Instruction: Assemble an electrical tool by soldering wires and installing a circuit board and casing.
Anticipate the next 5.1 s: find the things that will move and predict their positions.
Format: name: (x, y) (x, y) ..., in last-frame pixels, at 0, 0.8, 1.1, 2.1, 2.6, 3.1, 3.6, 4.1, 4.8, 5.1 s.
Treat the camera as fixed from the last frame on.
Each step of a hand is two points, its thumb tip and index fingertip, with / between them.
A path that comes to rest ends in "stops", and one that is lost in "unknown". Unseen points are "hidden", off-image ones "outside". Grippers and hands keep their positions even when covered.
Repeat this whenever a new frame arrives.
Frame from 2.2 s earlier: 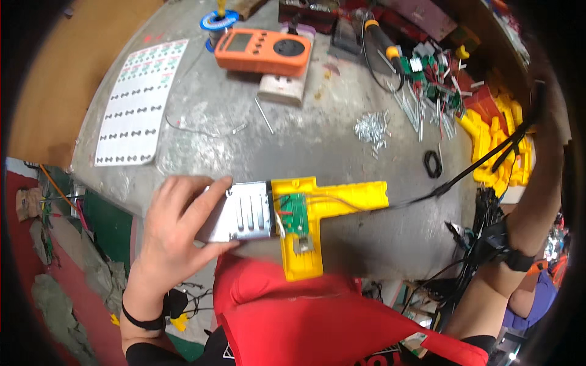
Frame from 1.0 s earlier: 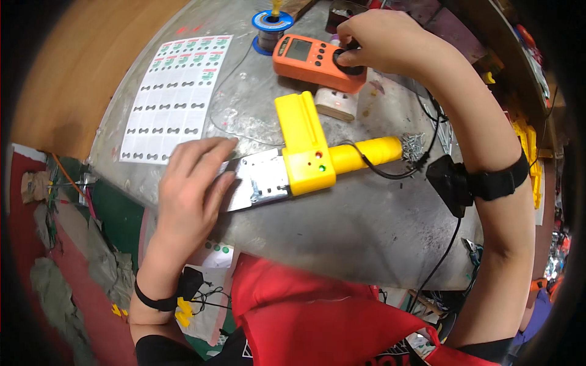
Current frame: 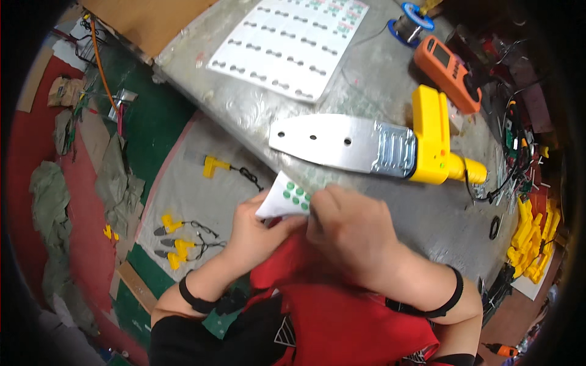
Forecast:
large white label sheet: (286, 48) (287, 36) (288, 45) (297, 44) (298, 45) (301, 23) (304, 66) (290, 83) (275, 42) (275, 42)
white printed label sticker: hidden hidden hidden hidden hidden hidden outside outside (446, 108) (444, 145)
left hand: (301, 218)/(303, 203) (237, 43)/(233, 21) (268, 31)/outside (289, 7)/(281, 11) outside/(266, 3) outside outside outside (426, 127)/(428, 96) (435, 152)/(436, 139)
right hand: (319, 215)/(324, 213) (451, 133)/(448, 131) (452, 148)/(449, 145) (334, 119)/(328, 76) (336, 117)/(327, 76) (337, 114)/(324, 73) outside outside (483, 117)/(464, 143) (468, 152)/(460, 159)

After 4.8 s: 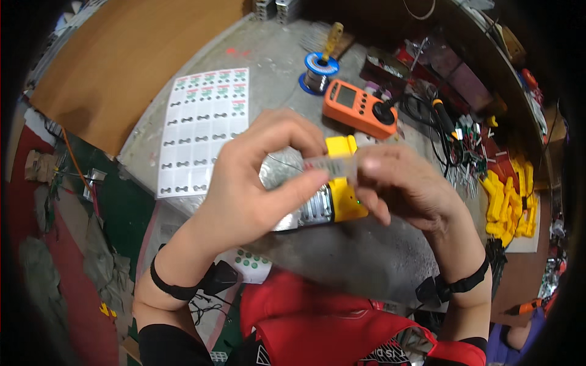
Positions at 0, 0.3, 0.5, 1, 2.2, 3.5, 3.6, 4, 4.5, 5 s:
yellow welding tool with metal plate and cord: (337, 203) (337, 203) (337, 203) (337, 203) (339, 191) (341, 208) (334, 211) hidden hidden hidden
yellow welding tool with metal plate and cord: hidden hidden hidden hidden hidden hidden hidden (365, 231) (385, 245) (375, 241)
white printed label sticker: (331, 168) (347, 192) (360, 196) (353, 200) (351, 201) (335, 214) (331, 216) hidden hidden hidden
left hand: (317, 191)/(313, 166) (338, 203)/(341, 189) (309, 186)/(304, 146) (294, 205)/(300, 173) (313, 232)/(331, 209) (286, 237)/(288, 192) (286, 237)/(289, 193) (342, 232)/(359, 223) (356, 274)/(378, 262) (379, 284)/(389, 267)
right hand: (367, 163)/(360, 187) (369, 191)/(370, 196) (377, 192)/(379, 205) (366, 193)/(371, 208) (366, 198)/(370, 212) (505, 110)/(503, 108) (510, 136)/(508, 139) (490, 223)/(486, 230) (429, 252)/(434, 241) (387, 233)/(393, 228)

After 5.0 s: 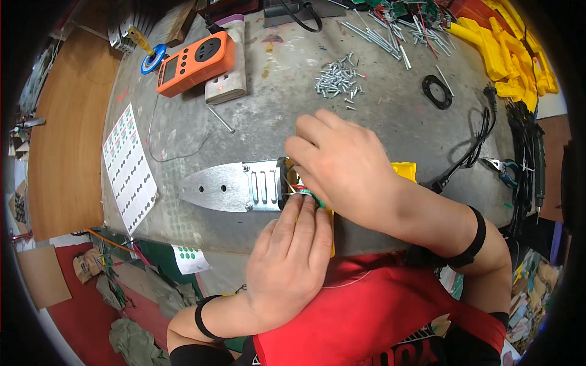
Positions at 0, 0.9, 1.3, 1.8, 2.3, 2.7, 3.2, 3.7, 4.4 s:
yellow welding tool with metal plate and cord: (279, 185) (279, 185) (279, 187) (286, 185) (288, 184) (329, 181) (346, 179) (351, 179) (363, 183)
left hand: (317, 238)/(320, 211) (323, 241)/(325, 211) (320, 244)/(327, 213) (319, 235)/(321, 212) (315, 229)/(320, 212) (322, 213)/(324, 174) (318, 191)/(326, 175) (335, 175)/(342, 169) (341, 193)/(340, 193)
right hand: (304, 164)/(302, 156) (324, 202)/(302, 182) (323, 198)/(300, 181) (379, 172)/(348, 151) (448, 204)/(448, 180) (424, 193)/(425, 178) (420, 188)/(420, 177) (417, 183)/(418, 172) (409, 193)/(411, 181)

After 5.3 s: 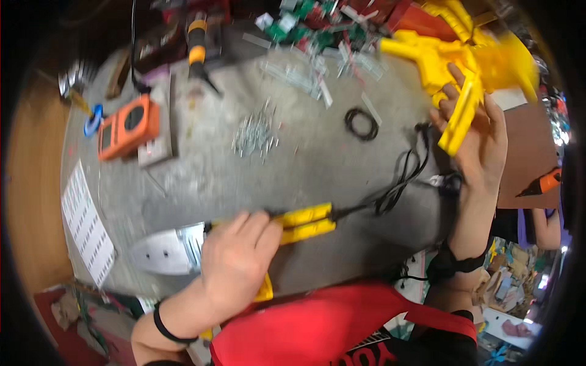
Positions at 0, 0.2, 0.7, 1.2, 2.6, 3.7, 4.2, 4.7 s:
yellow welding tool with metal plate and cord: (209, 242) (199, 248) (206, 250) (203, 243) (196, 239) (223, 238) (224, 241) (215, 243)
yellow plastic casing cover: (476, 91) (437, 177) (358, 230) (244, 253) (240, 244) (260, 239) (257, 240) (247, 238)
pinch of small silver screws: hidden hidden hidden hidden hidden (267, 147) (230, 221) (320, 218)
left hand: (266, 252)/(269, 247) (267, 243)/(266, 234) (272, 245)/(269, 242) (250, 309)/(238, 282) (261, 301)/(259, 267) (263, 294)/(271, 273) (261, 293)/(277, 273) (262, 296)/(268, 272)
right hand: (474, 89)/(454, 72) (387, 160)/(368, 157) (294, 224)/(300, 198) (282, 248)/(266, 228) (273, 220)/(283, 213) (261, 146)/(261, 141) (231, 222)/(232, 214) (322, 219)/(318, 211)

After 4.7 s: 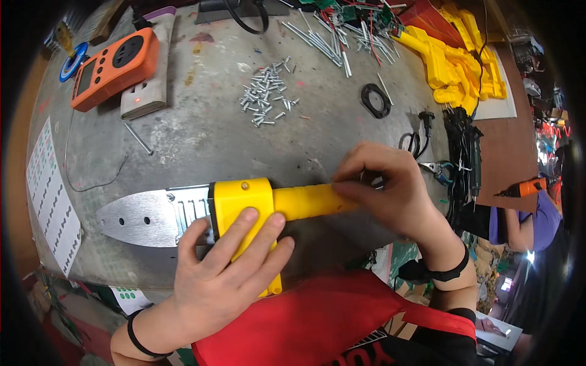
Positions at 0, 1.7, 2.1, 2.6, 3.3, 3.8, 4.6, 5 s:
yellow welding tool with metal plate and cord: (212, 210) (217, 199) (213, 201) (210, 199) (202, 209) (268, 201) (284, 204) (273, 199)
yellow plastic casing cover: (252, 206) (253, 194) (251, 196) (251, 201) (264, 255) (281, 207) (286, 211) (275, 215)
long silver screw: hidden hidden hidden hidden hidden (356, 40) (352, 215) (300, 205)
left hand: (267, 275)/(279, 246) (264, 256)/(287, 222) (237, 268)/(288, 229) (263, 303)/(278, 224) (261, 218)/(278, 195) (257, 170)/(272, 152) (270, 195)/(293, 179) (264, 159)/(276, 150)
right hand: (342, 187)/(341, 178) (304, 283)/(304, 280) (269, 315)/(270, 306) (325, 166)/(326, 147) (306, 231)/(299, 205) (362, 55)/(365, 48) (368, 211)/(369, 196) (311, 205)/(314, 195)

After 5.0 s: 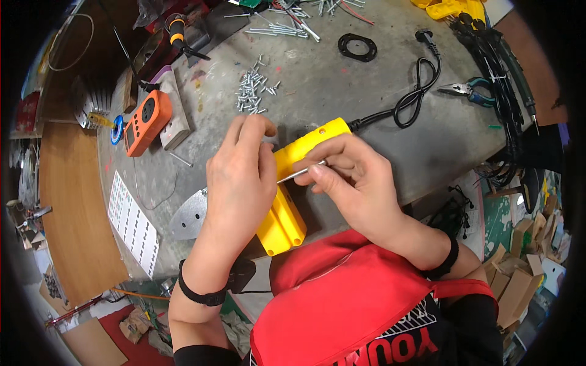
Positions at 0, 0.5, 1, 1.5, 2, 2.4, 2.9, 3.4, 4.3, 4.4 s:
yellow welding tool with metal plate and cord: (279, 174) (228, 206) (310, 152) (309, 160) (238, 196) (249, 197) (248, 195) (250, 190) (269, 181) (263, 180)
yellow plastic casing cover: (286, 188) (296, 181) (313, 150) (313, 158) (249, 183) (260, 184) (258, 183) (271, 174) (282, 164) (275, 164)
dark green electric screwdriver: (516, 75) (516, 75) (512, 63) (521, 60) (451, 71) (401, 76) (418, 104) (387, 68) (240, 92) (273, 71)
left hand: (260, 144)/(264, 134) (272, 164)/(281, 149) (288, 170)/(296, 142) (303, 182)/(297, 151) (320, 171)/(316, 141) (326, 167)/(318, 147) (327, 167)/(315, 142) (308, 230)/(308, 189) (308, 225)/(312, 195) (304, 220)/(308, 189)
right hand: (312, 169)/(312, 160) (313, 216)/(312, 183) (513, 67)/(521, 55) (531, 74)/(517, 62) unknown

